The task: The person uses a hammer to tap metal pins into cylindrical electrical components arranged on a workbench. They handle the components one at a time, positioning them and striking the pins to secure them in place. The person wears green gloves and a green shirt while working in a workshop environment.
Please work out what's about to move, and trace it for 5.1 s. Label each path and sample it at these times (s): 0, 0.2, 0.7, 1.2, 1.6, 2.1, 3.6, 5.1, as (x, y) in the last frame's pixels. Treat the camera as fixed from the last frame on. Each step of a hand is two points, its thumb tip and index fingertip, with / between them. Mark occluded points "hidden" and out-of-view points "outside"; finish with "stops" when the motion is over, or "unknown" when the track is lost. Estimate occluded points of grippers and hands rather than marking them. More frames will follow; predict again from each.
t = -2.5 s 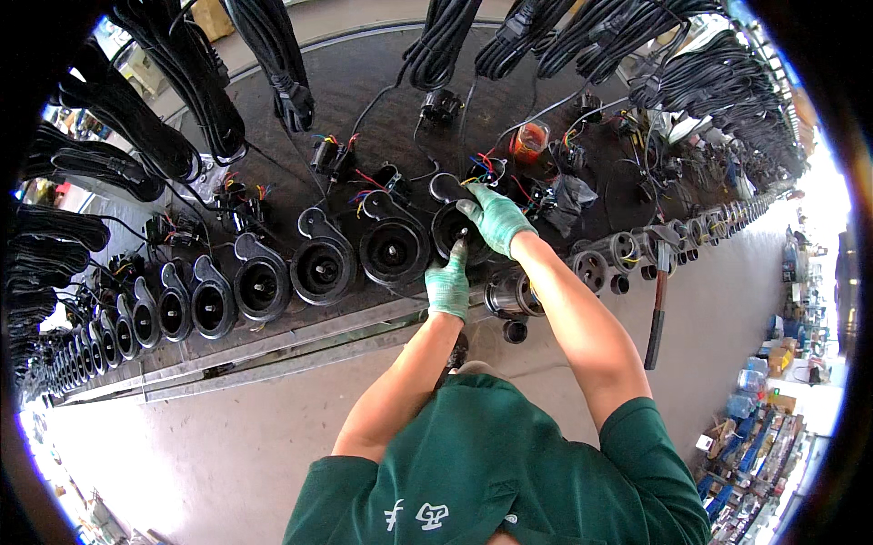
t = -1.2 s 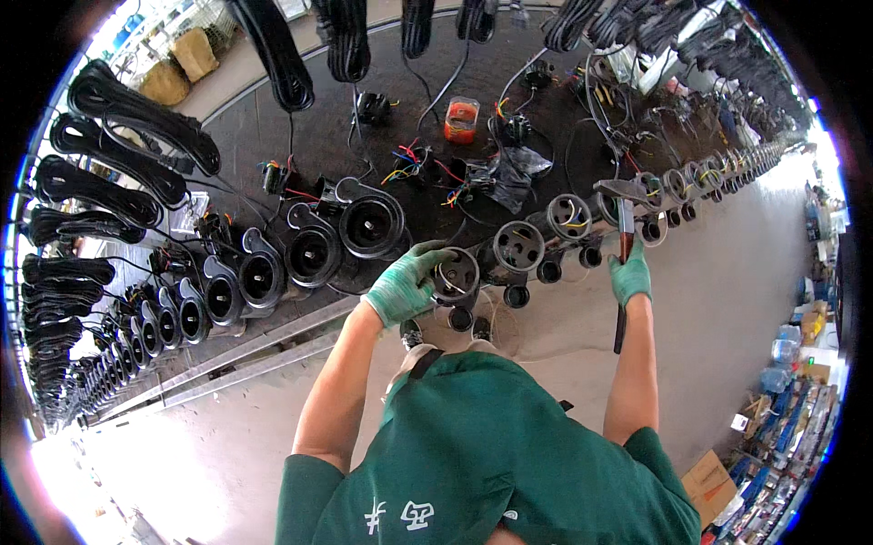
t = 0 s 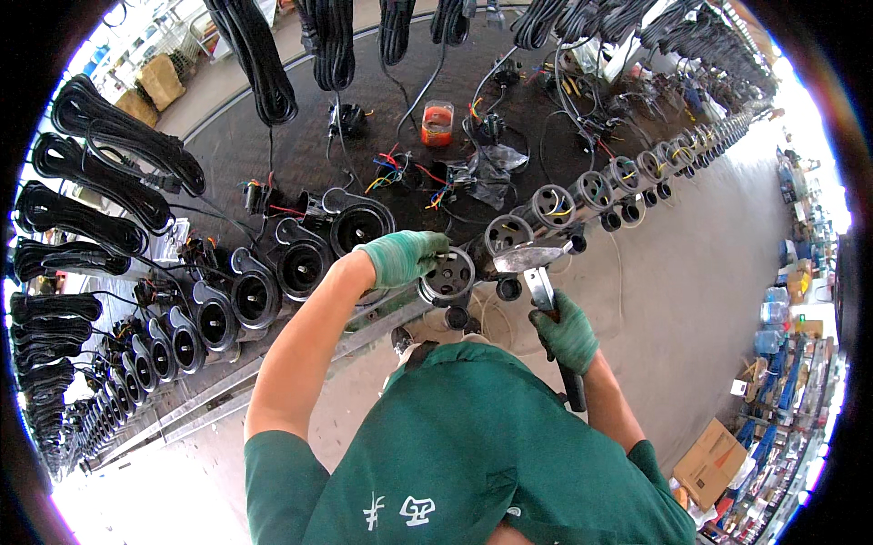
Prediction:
hammer with red and black handle: (547, 305) (528, 304) (495, 288) (499, 286) (488, 288) (490, 285) (645, 219) hidden
steel cylindrical pump with black housing: (446, 278) (448, 277) (446, 278) (445, 277) (442, 279) (443, 280) (425, 222) (422, 203)
left hand: (432, 263)/(444, 252) (448, 241)/(447, 233) (448, 225)/(455, 227) (446, 228)/(448, 227) (445, 226)/(448, 224) (442, 230)/(447, 228) (441, 234)/(415, 228) (436, 267)/(436, 258)
right hand: (535, 315)/(536, 306) (522, 317)/(529, 309) (494, 300)/(511, 290) (501, 302)/(514, 286) (489, 301)/(505, 287) (491, 301)/(503, 283) (456, 297)/(446, 287) (586, 176)/(593, 150)

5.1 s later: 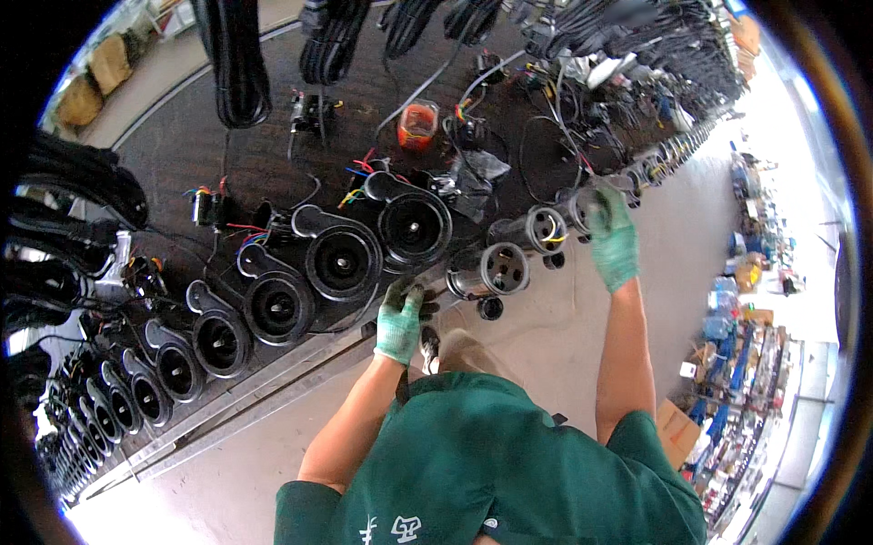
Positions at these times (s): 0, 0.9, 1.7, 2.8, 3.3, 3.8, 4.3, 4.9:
hammer with red and black handle: hidden (616, 238) (573, 289) (564, 281) (563, 277) (563, 281) (566, 277) (637, 208)
left hand: (419, 291)/(417, 278) (492, 273)/(484, 246) (522, 300)/(479, 239) (515, 287)/(476, 242) (512, 285)/(475, 238) (510, 285)/(471, 242) (502, 291)/(464, 246) (483, 297)/(476, 273)
right hand: (587, 206)/(597, 180) (608, 245)/(618, 219) (570, 301)/(569, 287) (561, 290)/(567, 275) (564, 292)/(570, 275) (557, 295)/(563, 277) (564, 287)/(568, 271) (631, 209)/(638, 201)

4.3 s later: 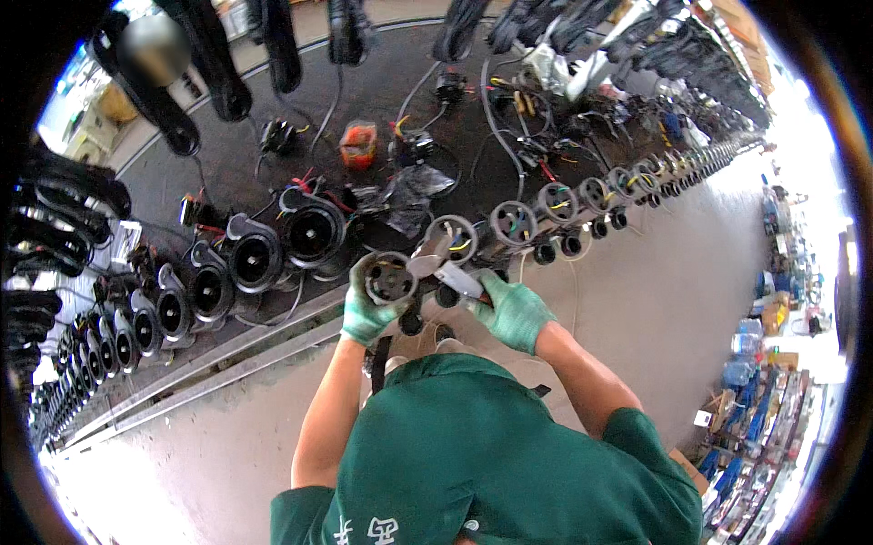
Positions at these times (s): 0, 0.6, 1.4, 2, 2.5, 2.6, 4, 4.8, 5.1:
hammer with red and black handle: (473, 290) (613, 224) (616, 235) (616, 235) (616, 235) (616, 235) (616, 235) (614, 225) (541, 259)
steel cylindrical pump with black housing: (390, 281) (399, 278) (401, 281) (401, 281) (384, 268) (379, 256) (378, 213) stops
left hand: (413, 303)/(378, 256) (394, 307)/(382, 282) (388, 272)/(384, 255) (396, 277)/(394, 274) (377, 294)/(358, 251) (396, 294)/(369, 255) (384, 245)/(377, 239) (441, 258)/(434, 241) (420, 243)/(417, 238)
right hand: (475, 302)/(488, 286) (606, 225)/(616, 215) (426, 337)/(420, 327) (422, 340)/(419, 328) (410, 340)/(416, 324) (408, 335)/(413, 317) (502, 177)/(512, 154) (607, 235)/(608, 225) (543, 274)/(542, 261)

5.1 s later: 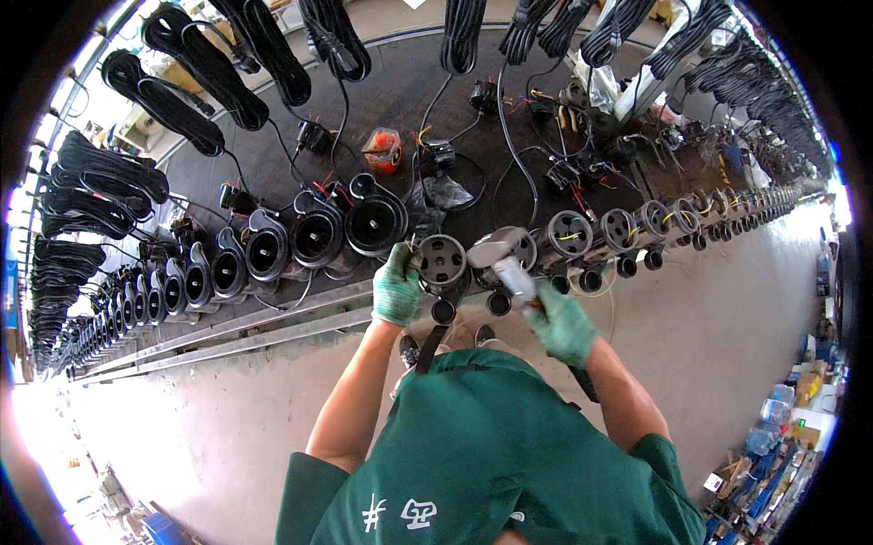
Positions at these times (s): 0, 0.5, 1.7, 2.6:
hammer with red and black handle: (525, 294) (482, 286) (492, 284) (668, 252)
left hand: (419, 256)/(418, 251) (424, 252)/(421, 243) (422, 256)/(419, 245) (454, 288)/(420, 251)
right hand: (530, 310)/(535, 296) (488, 300)/(501, 289) (495, 297)/(508, 283) (634, 266)/(636, 254)

